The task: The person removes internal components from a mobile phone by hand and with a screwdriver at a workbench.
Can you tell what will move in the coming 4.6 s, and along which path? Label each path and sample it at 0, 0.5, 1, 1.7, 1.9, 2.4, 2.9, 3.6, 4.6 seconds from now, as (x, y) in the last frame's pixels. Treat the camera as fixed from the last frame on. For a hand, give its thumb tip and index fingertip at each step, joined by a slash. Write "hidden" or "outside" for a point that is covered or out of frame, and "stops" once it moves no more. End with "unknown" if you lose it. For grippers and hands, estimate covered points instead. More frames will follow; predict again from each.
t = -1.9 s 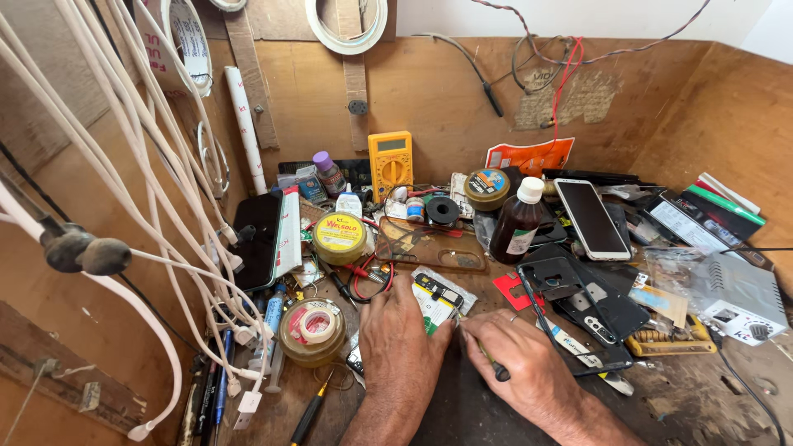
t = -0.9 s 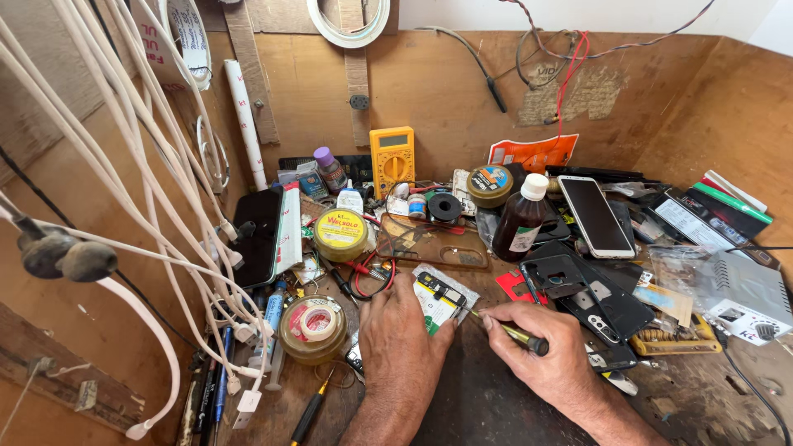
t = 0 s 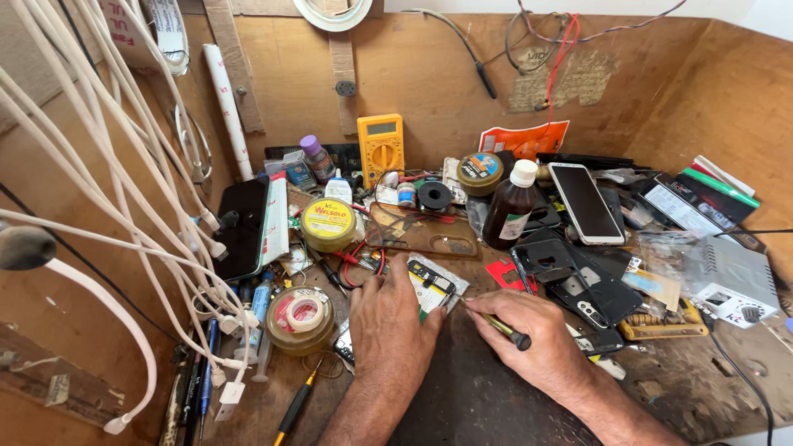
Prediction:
yellow-green precision screwdriver with black cap: (499, 326) (490, 331) (490, 333) (493, 316) (485, 317) (483, 323) (474, 334) (491, 234) (443, 227)
opened mobile phone with white and yellow battery: (428, 290) (430, 289) (429, 290) (427, 288) (426, 287) (426, 288) (428, 288) (423, 285) (415, 280)
left hand: (438, 315)/(404, 254) (436, 315)/(407, 256) (435, 315)/(406, 263) (438, 311)/(399, 255) (438, 310)/(401, 260) (437, 310)/(400, 256) (438, 311)/(401, 263) (442, 311)/(428, 271) (438, 308)/(430, 276)
right hand: (476, 321)/(475, 308) (469, 321)/(470, 306) (469, 321)/(469, 304) (466, 314)/(466, 296) (464, 315)/(460, 295) (465, 318)/(460, 298) (457, 324)/(453, 305) (471, 243)/(470, 237) (432, 246)/(450, 197)

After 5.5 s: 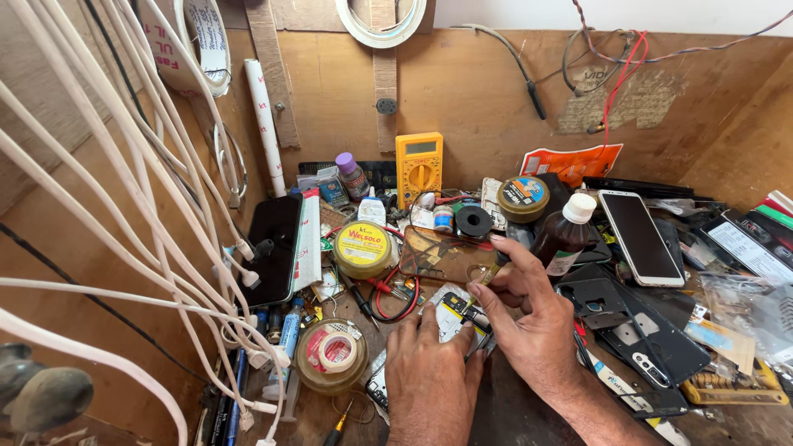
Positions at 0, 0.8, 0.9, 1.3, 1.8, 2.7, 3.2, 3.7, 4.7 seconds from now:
yellow-green precision screwdriver with black cap: (491, 275) (547, 274) (555, 273) (570, 276) (551, 272) (508, 278) (554, 273) (548, 277) (551, 293)
opened mobile phone with white and yellow battery: (456, 325) (467, 330) (470, 329) (468, 313) (473, 313) (472, 320) (466, 317) stops
left hand: (480, 359)/(471, 323) (480, 366)/(437, 287) (483, 367)/(438, 285) (491, 346)/(438, 274) (495, 346)/(447, 277) (491, 351)/(443, 281) (484, 351)/(434, 283) (484, 349)/(433, 281) (485, 344)/(431, 279)
right hand: (475, 292)/(497, 240) (524, 288)/(577, 239) (534, 283)/(589, 238) (549, 286)/(614, 237) (528, 282)/(585, 234) (491, 292)/(525, 244) (533, 281)/(583, 236) (533, 284)/(568, 239) (535, 294)/(563, 272)

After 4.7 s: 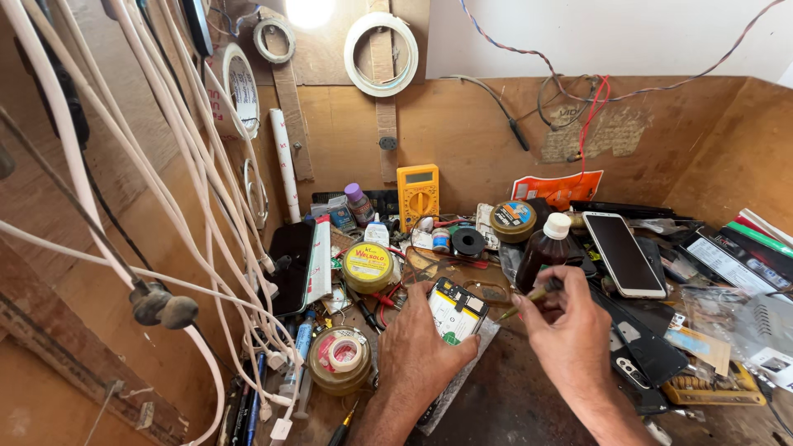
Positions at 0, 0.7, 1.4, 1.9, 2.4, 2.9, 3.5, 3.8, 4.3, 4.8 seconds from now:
yellow-green precision screwdriver with black cap: (532, 296) (510, 318) (511, 348) (498, 346) (501, 342) (498, 346) (501, 310) (492, 306) (487, 303) (481, 302)
left hand: (474, 342)/(426, 287) (470, 342)/(427, 287) (470, 353)/(430, 291) (470, 352)/(431, 291) (469, 351)/(431, 290) (471, 352)/(430, 291) (470, 350)/(427, 291) (467, 347)/(429, 305) stops
right hand: (518, 298)/(541, 278) (524, 332)/(511, 309) (501, 347)/(498, 330) (494, 353)/(495, 337) (503, 349)/(502, 333) (496, 353)/(495, 340) (478, 328)/(489, 311) (469, 328)/(481, 315) (469, 324)/(484, 317) (468, 317)/(486, 312)

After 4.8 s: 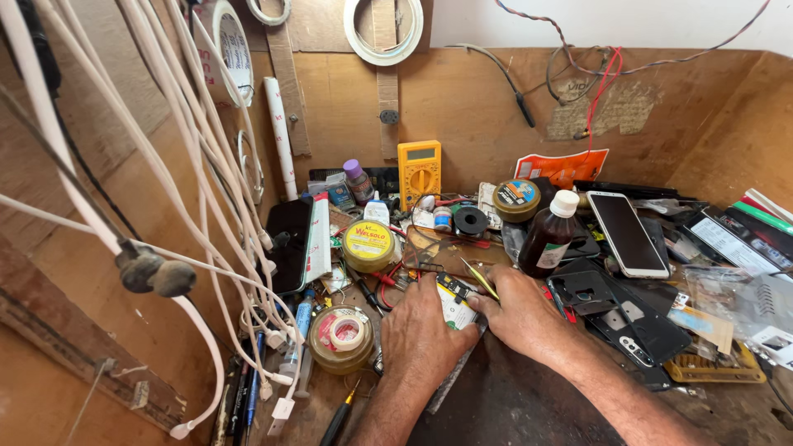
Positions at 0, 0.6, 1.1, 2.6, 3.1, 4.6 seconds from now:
yellow-green precision screwdriver with black cap: (484, 284) (492, 278) (486, 279) (524, 286) (552, 273) (479, 260)
opened mobile phone with white and yellow battery: (455, 306) (457, 305) (456, 307) (466, 319) (463, 319) (459, 319)
left hand: (471, 330)/(437, 290) (472, 332)/(436, 292) (473, 332)/(438, 291) (476, 349)/(446, 288) (478, 352)/(440, 295) (475, 344)/(441, 301)
right hand: (471, 299)/(490, 294) (469, 304)/(481, 292) (469, 301)/(482, 283) (523, 303)/(520, 266) (533, 281)/(523, 275) (468, 272)/(492, 219)

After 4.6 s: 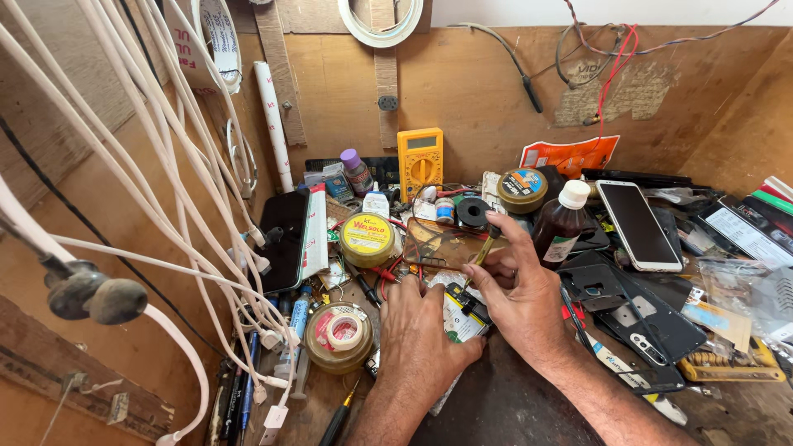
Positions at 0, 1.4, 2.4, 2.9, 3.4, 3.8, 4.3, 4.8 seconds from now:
left hand: (477, 344)/(441, 299) (474, 341)/(440, 295) (473, 341)/(441, 297) (473, 341)/(441, 298) (471, 341)/(441, 298) (471, 342)/(435, 287) (472, 342)/(432, 280) (472, 341)/(433, 278)
right hand: (469, 269)/(494, 213) (463, 270)/(477, 211) stops

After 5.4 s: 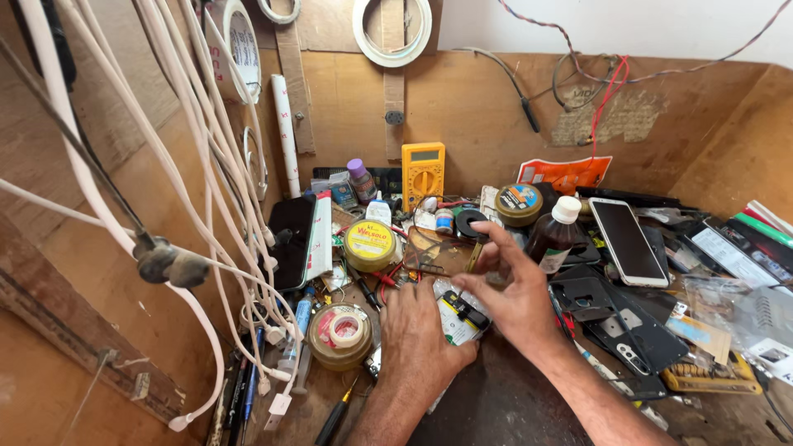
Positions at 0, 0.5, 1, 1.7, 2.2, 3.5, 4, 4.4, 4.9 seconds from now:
yellow-green precision screwdriver with black cap: (473, 259) (467, 256) (470, 254) (469, 250) (477, 257) (496, 306) (484, 307) (485, 307) (494, 304)
right hand: (457, 281)/(471, 228) (458, 266)/(465, 222) (468, 267)/(471, 221) (457, 271)/(470, 219) (473, 264)/(483, 213) (476, 321)/(487, 310) (479, 323)/(496, 314) (478, 325)/(498, 317) (475, 319)/(488, 305)

